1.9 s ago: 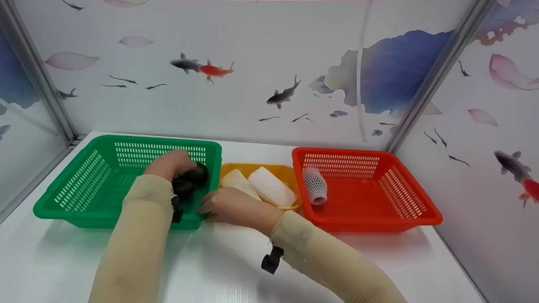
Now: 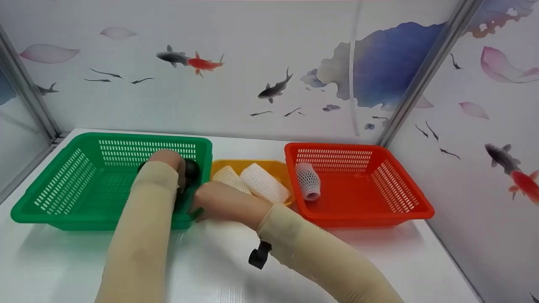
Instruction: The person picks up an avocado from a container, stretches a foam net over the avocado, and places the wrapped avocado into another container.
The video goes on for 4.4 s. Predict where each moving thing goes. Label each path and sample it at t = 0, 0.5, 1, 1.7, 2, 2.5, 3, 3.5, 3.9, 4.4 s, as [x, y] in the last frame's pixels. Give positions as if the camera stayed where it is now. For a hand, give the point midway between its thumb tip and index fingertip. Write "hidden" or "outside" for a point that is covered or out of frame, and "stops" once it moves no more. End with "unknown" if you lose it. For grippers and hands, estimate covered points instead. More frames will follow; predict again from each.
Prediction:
dark avocado: hidden [184, 180] [180, 177] [210, 167] [227, 171] [235, 175] [243, 187] [251, 207] [257, 222] [265, 240]
right hand: [198, 218] [198, 218] [201, 210] [234, 179] [243, 177] [247, 181] [249, 190] [258, 208] [265, 224] [273, 242]

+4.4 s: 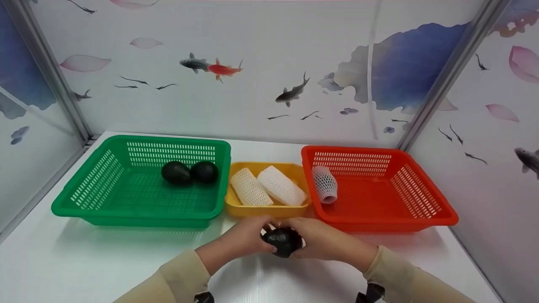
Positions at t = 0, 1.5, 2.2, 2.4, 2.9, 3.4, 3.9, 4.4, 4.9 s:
left hand: [282, 239] [284, 243] [283, 236] [283, 229] [282, 212] [281, 208] [279, 206] [278, 196] [270, 191]
right hand: [290, 243] [293, 246] [287, 236] [286, 228] [288, 213] [284, 214] [287, 205] stops

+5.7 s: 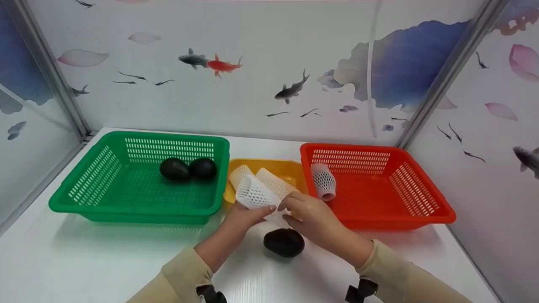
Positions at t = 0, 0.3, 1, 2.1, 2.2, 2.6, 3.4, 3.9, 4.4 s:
dark avocado: [284, 242] [284, 242] [283, 242] [284, 236] [284, 235] [285, 221] [283, 210] [282, 208] [277, 211]
white foam net sleeve: [260, 199] [260, 203] [252, 209] [247, 197] [247, 196] [245, 190] [251, 185] [257, 185] [256, 182]
left hand: [273, 198] [270, 200] [263, 210] [255, 191] [254, 190] [251, 182] [259, 181] [268, 185] [268, 184]
right hand: [284, 216] [287, 221] [288, 239] [289, 239] [288, 238] [287, 225] [286, 213] [288, 208] [282, 213]

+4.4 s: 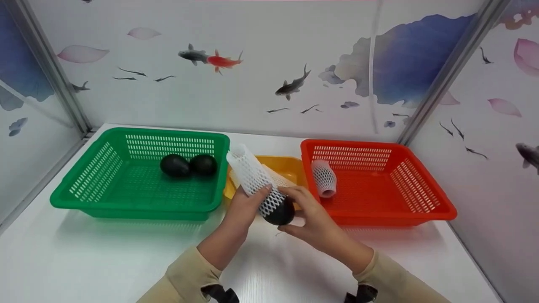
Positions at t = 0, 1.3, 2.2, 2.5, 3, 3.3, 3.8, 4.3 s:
dark avocado: [277, 207] [274, 200] [274, 199] [275, 200] [275, 194] [275, 192] [274, 187] [275, 184]
white foam net sleeve: [255, 178] [255, 175] [259, 174] [264, 177] [267, 175] [268, 175] [270, 173] [272, 174]
left hand: [268, 181] [271, 174] [273, 177] [277, 178] [278, 178] [280, 178] stops
right hand: [282, 209] [286, 205] [292, 202] [289, 202] [289, 201] [291, 200] [294, 198] [295, 198]

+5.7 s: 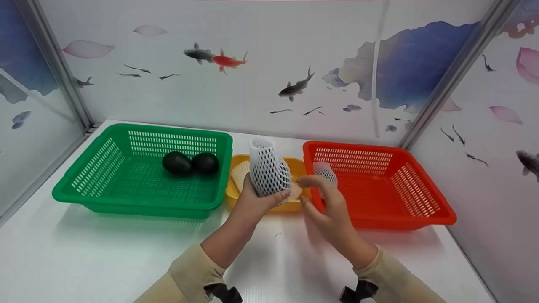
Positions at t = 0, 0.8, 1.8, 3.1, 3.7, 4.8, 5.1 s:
dark avocado: [270, 174] [295, 174] [321, 179] [347, 181] [349, 178] stops
white foam net sleeve: [269, 170] [296, 171] [321, 178] [346, 180] [349, 177] stops
left hand: [278, 180] [280, 174] [311, 191] [334, 222] stops
right hand: [301, 190] [311, 179] [326, 184] [351, 181] [351, 180] [355, 178] [351, 180]

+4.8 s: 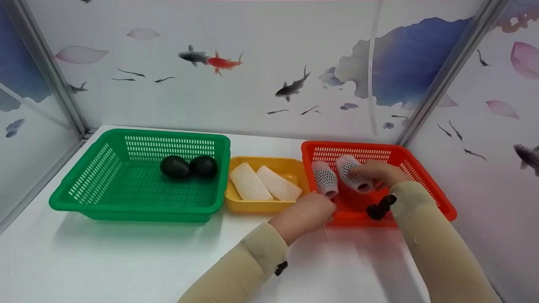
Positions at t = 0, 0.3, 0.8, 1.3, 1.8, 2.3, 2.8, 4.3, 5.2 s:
left hand: [333, 224] [334, 224] [334, 223] [333, 223] [337, 220] [322, 207] [294, 192] [209, 134] [185, 156]
right hand: [354, 176] [350, 178] [351, 180] [348, 179] [347, 176] [335, 173] [307, 172] [215, 216] [215, 216]

